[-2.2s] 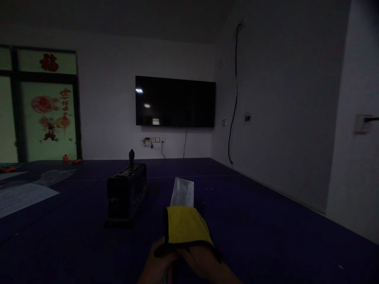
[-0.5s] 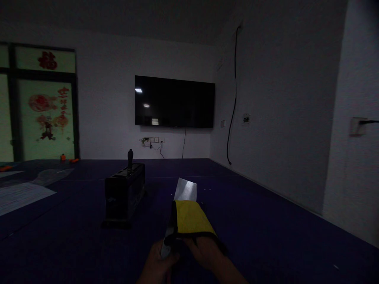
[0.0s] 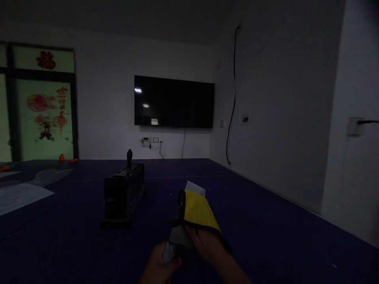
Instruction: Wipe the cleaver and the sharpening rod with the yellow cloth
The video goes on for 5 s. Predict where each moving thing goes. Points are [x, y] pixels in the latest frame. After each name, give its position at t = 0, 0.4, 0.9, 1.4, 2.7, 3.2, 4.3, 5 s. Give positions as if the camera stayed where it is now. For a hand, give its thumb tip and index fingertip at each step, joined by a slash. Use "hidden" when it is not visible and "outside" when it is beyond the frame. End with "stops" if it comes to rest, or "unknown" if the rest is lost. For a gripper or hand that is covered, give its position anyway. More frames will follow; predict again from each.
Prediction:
yellow cloth with black trim: [199, 213] [203, 210] [209, 207] [210, 208] [203, 208] [200, 212] [204, 209] [206, 207]
left hand: [185, 260]/[179, 254] [184, 263]/[177, 259] [180, 265]/[177, 256] [182, 265]/[178, 263] [181, 260]/[177, 258] [182, 259]/[178, 254] [183, 262]/[177, 257] [182, 257]/[176, 254]
right hand: [184, 226]/[187, 222] [188, 222]/[190, 220] [192, 216]/[196, 214] [194, 214]/[197, 208] [188, 218]/[192, 211] [186, 224]/[188, 218] [189, 220]/[192, 214] [194, 215]/[194, 211]

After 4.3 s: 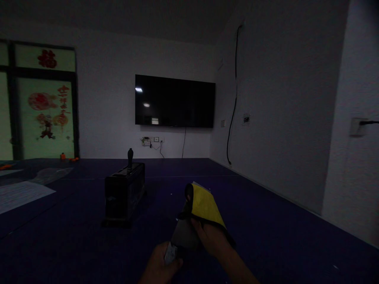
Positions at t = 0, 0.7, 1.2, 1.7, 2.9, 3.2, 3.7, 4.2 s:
steel cleaver: [187, 223] [185, 219] [167, 205] [172, 203] [180, 213] [175, 208] [168, 204] [182, 217]
yellow cloth with black trim: [205, 208] [207, 206] [192, 220] [184, 229] [197, 213] [197, 213] [191, 219] [200, 211]
left hand: [183, 260]/[178, 256] [182, 256]/[176, 252] [172, 239]/[169, 245] [170, 236]/[173, 242] [180, 250]/[177, 247] [176, 242]/[173, 244] [172, 238]/[170, 242] [180, 252]/[175, 252]
right hand: [189, 219]/[192, 213] [194, 214]/[195, 210] [178, 237]/[176, 226] [173, 253]/[170, 234] [182, 229]/[182, 224] [183, 226]/[184, 221] [179, 237]/[176, 224] [185, 228]/[184, 218]

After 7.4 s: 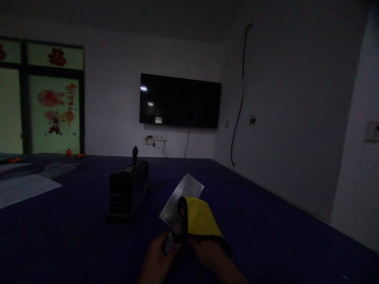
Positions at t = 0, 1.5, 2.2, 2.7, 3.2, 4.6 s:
steel cleaver: [179, 204] [182, 205] [189, 201] [183, 213] [188, 217] [191, 220]
yellow cloth with black trim: [200, 219] [185, 232] [192, 224] [201, 217] [208, 213] [218, 210]
left hand: [181, 243]/[177, 239] [171, 258]/[170, 242] [178, 249]/[181, 240] [180, 251]/[180, 240] [180, 254]/[179, 244] [180, 257]/[179, 244]
right hand: [187, 236]/[184, 220] [172, 261]/[167, 238] [177, 245]/[173, 235] [184, 239]/[181, 231] [192, 225]/[193, 216] [200, 214]/[204, 211]

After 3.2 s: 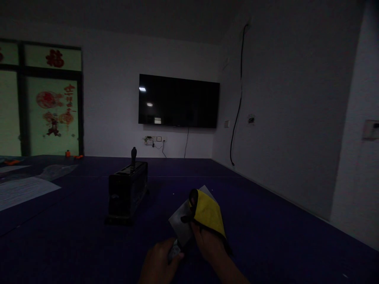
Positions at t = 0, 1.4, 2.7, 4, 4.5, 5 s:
steel cleaver: [187, 218] [190, 221] [174, 205] [196, 202] [189, 222] [192, 222]
yellow cloth with black trim: [208, 213] [217, 210] [189, 229] [197, 220] [215, 212] [221, 210]
left hand: [179, 255]/[178, 245] [179, 258]/[179, 245] [174, 246]/[174, 240] [177, 255]/[180, 245] [180, 259]/[181, 250] [180, 260]/[182, 250]
right hand: [191, 225]/[192, 216] [199, 214]/[203, 211] [177, 250]/[175, 231] [180, 238]/[179, 232] [195, 217]/[198, 214] [201, 211]/[205, 209]

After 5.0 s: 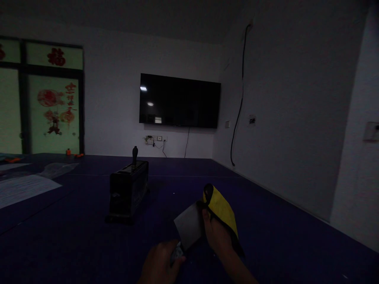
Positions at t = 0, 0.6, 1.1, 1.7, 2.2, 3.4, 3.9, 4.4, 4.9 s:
steel cleaver: [193, 222] [194, 219] [192, 217] [188, 212] [187, 210] [185, 207] [188, 208] [186, 205] [176, 201]
yellow cloth with black trim: [221, 210] [225, 212] [226, 212] [225, 212] [225, 212] [216, 210] [220, 210] [216, 211] [206, 218]
left hand: [180, 259]/[183, 249] [180, 258]/[182, 249] [181, 254]/[179, 246] [178, 249]/[174, 238] [179, 247]/[177, 239] [181, 246]/[178, 238] [181, 247]/[177, 239] [182, 246]/[177, 240] [178, 237]/[176, 240]
right hand: [202, 211]/[206, 208] [208, 208]/[211, 207] [209, 207]/[210, 206] [209, 208]/[209, 203] [209, 208]/[209, 203] [201, 211]/[200, 230] [209, 209]/[205, 226] [203, 213]/[200, 217] [187, 225]/[187, 211]

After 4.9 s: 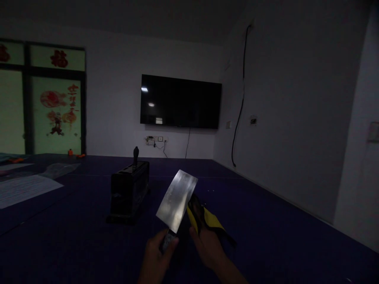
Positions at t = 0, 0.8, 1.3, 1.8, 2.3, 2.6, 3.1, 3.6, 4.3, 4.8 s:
steel cleaver: [176, 201] [166, 197] [166, 197] [167, 198] [169, 198] [171, 199] [176, 201] [177, 202] [184, 207] [190, 211]
yellow cloth with black trim: [207, 219] [196, 226] [195, 227] [196, 227] [197, 227] [198, 225] [199, 221] [200, 220] [209, 213] [219, 212]
left hand: [179, 238]/[177, 241] [172, 232]/[170, 234] [171, 231]/[170, 233] [172, 232]/[171, 234] [173, 233]/[171, 234] [174, 235]/[172, 236] [176, 237]/[173, 234] [176, 239]/[173, 233] [178, 245]/[176, 236] [179, 249]/[180, 239]
right hand: [188, 226]/[188, 212] [179, 248]/[173, 225] [178, 250]/[173, 223] [178, 250]/[174, 223] [178, 247]/[176, 218] [178, 245]/[179, 216] [182, 234]/[185, 211] [184, 230]/[188, 208] [196, 220]/[200, 204] [211, 214]/[207, 208]

